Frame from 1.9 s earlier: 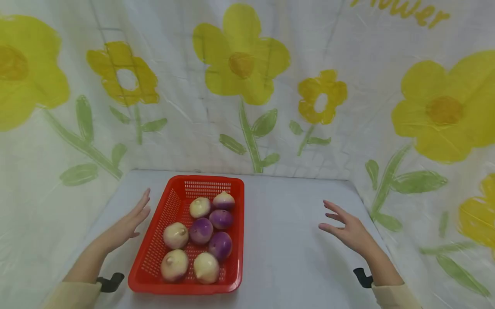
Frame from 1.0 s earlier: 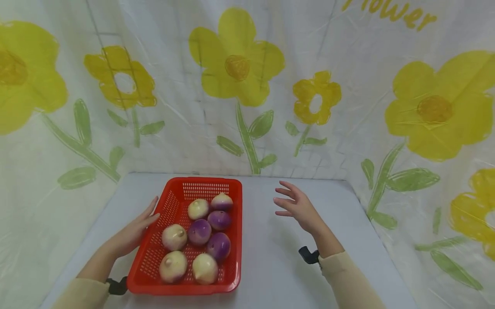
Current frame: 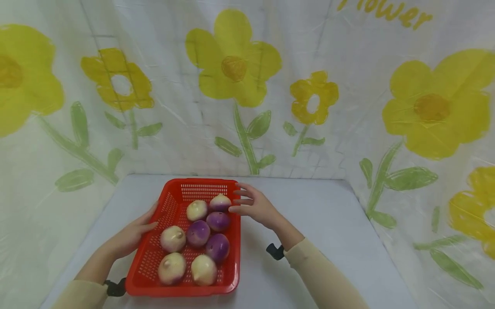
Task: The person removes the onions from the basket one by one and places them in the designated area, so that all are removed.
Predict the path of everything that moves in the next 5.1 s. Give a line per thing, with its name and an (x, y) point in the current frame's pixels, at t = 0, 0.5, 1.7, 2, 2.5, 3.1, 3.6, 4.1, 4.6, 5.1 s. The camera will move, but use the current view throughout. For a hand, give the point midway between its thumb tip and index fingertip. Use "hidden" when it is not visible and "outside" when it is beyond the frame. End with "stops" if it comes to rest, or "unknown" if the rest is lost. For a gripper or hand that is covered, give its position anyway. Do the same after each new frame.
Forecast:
purple onion: (217, 247) (217, 247) (215, 247) (211, 242) (211, 226) (239, 194) (257, 195) (260, 204) (260, 209) (260, 211)
right hand: (229, 196) (208, 216) (208, 250) (205, 243) (207, 227) (234, 196) (253, 196) (257, 204) (256, 208) (259, 204)

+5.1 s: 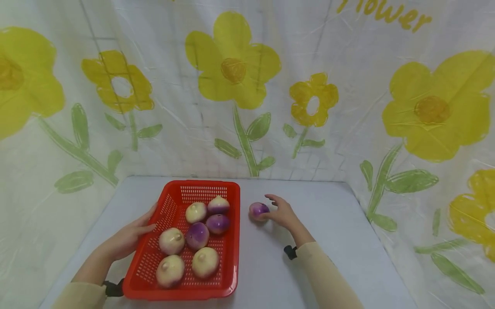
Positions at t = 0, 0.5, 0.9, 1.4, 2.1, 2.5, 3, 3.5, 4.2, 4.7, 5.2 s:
cream-topped onion: (206, 262) (206, 262) (206, 262) (206, 262) (206, 262) (206, 262) (205, 264) (202, 260) (206, 232) (231, 210) (264, 197)
right hand: (259, 206) (257, 194) (240, 196) (215, 215) (197, 248) (194, 258) (200, 266) (195, 263) (198, 227) (224, 206) (259, 193)

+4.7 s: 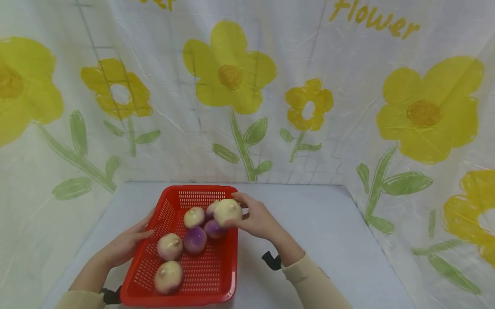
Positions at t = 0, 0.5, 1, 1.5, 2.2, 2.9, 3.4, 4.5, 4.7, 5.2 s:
cream-topped onion: (228, 213) (261, 200) (277, 202) (281, 212) (279, 217) stops
right hand: (222, 209) (257, 197) (275, 198) (278, 208) (281, 211) (278, 200) (262, 199) (201, 226) (196, 232) (190, 238)

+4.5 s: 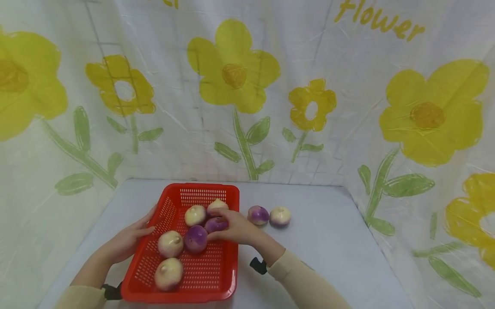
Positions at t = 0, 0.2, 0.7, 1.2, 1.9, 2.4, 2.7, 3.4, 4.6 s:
purple onion: (196, 239) (196, 239) (196, 238) (193, 240) (193, 242) (196, 235) (200, 228) (230, 210) (290, 204)
right hand: (202, 224) (198, 230) (191, 236) (186, 241) (184, 239) (190, 233) (195, 225) (227, 208) (288, 203)

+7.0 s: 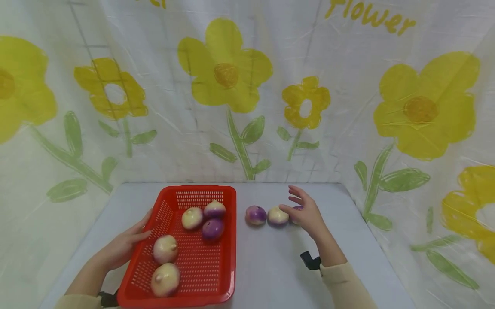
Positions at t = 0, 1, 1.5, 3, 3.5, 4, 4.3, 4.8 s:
deep purple onion: (213, 229) (213, 229) (213, 229) (211, 233) (204, 227) (208, 219) (221, 216) (249, 219)
right hand: (281, 196) (221, 209) (200, 219) (206, 238) (199, 227) (203, 216) (216, 212) (245, 217)

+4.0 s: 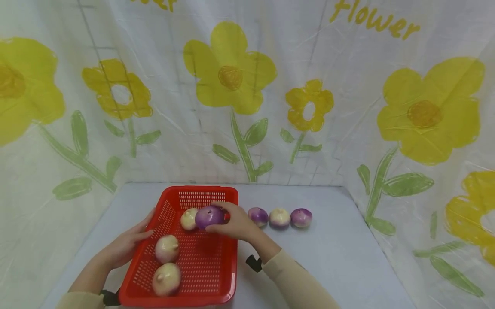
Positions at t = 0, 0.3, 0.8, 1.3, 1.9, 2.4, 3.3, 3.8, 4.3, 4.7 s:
deep purple onion: (210, 219) (223, 217) (251, 220) (257, 241) stops
right hand: (205, 216) (218, 213) (246, 218) (254, 239) (256, 239) (259, 232) (238, 213) (212, 211) (199, 215) (201, 221)

